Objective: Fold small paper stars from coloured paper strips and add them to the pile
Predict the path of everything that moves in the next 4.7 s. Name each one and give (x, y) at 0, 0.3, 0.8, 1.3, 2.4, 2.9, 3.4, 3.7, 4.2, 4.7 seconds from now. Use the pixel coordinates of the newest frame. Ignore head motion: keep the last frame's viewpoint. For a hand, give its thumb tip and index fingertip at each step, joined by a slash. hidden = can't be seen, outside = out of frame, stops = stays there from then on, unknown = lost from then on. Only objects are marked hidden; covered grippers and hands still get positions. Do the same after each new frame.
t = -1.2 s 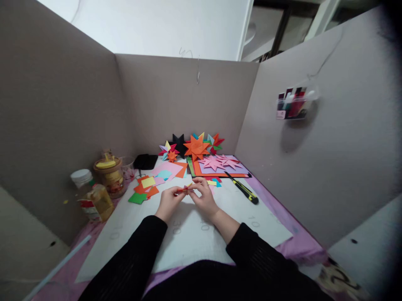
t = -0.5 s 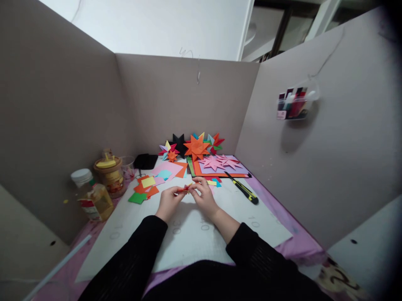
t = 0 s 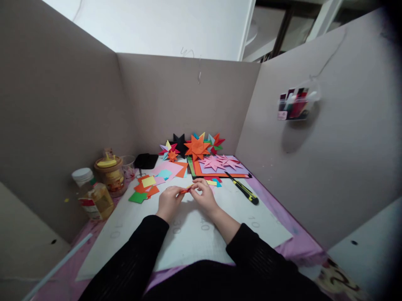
left hand: (184, 192)/(185, 191) (185, 192)/(186, 192) (188, 195)/(188, 198) (190, 195)/(189, 199) (187, 192)/(187, 191) stops
right hand: (192, 190)/(191, 191) (192, 189)/(190, 190) (191, 190)/(189, 189) (192, 190)/(189, 194) (191, 191)/(189, 193) (189, 191)/(193, 182) (190, 189)/(193, 182) (190, 190)/(193, 182) (191, 188)/(195, 181) (193, 189)/(192, 186)

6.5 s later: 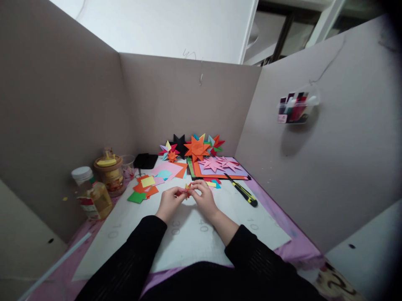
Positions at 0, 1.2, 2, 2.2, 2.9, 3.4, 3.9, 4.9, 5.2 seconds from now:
right hand: (191, 190)/(190, 191) (192, 189)/(194, 178) (193, 189)/(197, 182) (193, 190)/(197, 182) (191, 192)/(190, 190) (190, 194)/(188, 193) stops

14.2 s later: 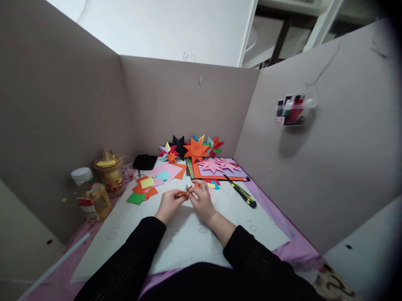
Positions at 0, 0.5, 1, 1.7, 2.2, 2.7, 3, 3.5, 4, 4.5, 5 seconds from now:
left hand: (187, 196)/(188, 197) (187, 194)/(187, 195) (187, 194)/(187, 191) (187, 193)/(186, 199) (183, 188)/(184, 195) (187, 195)/(187, 193) (185, 196)/(186, 193) (185, 195)/(186, 194) (184, 194)/(185, 194) (182, 196)/(185, 194) (186, 196)/(186, 196)
right hand: (189, 193)/(188, 194) (191, 190)/(194, 183) (193, 192)/(192, 189) (189, 192)/(192, 183) (191, 190)/(195, 183) (190, 193)/(190, 191) stops

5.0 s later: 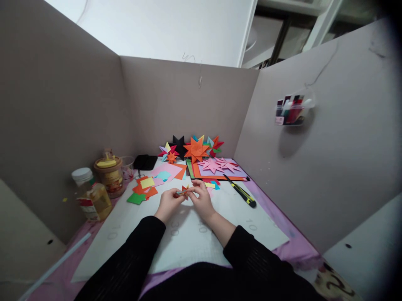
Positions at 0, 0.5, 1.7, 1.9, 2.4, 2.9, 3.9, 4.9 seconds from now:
right hand: (189, 192)/(187, 192) (190, 193)/(187, 194) (188, 193)/(190, 185) (189, 193)/(191, 184) (193, 190)/(198, 183) (191, 192)/(190, 192) (191, 191)/(187, 193) (189, 195)/(193, 191)

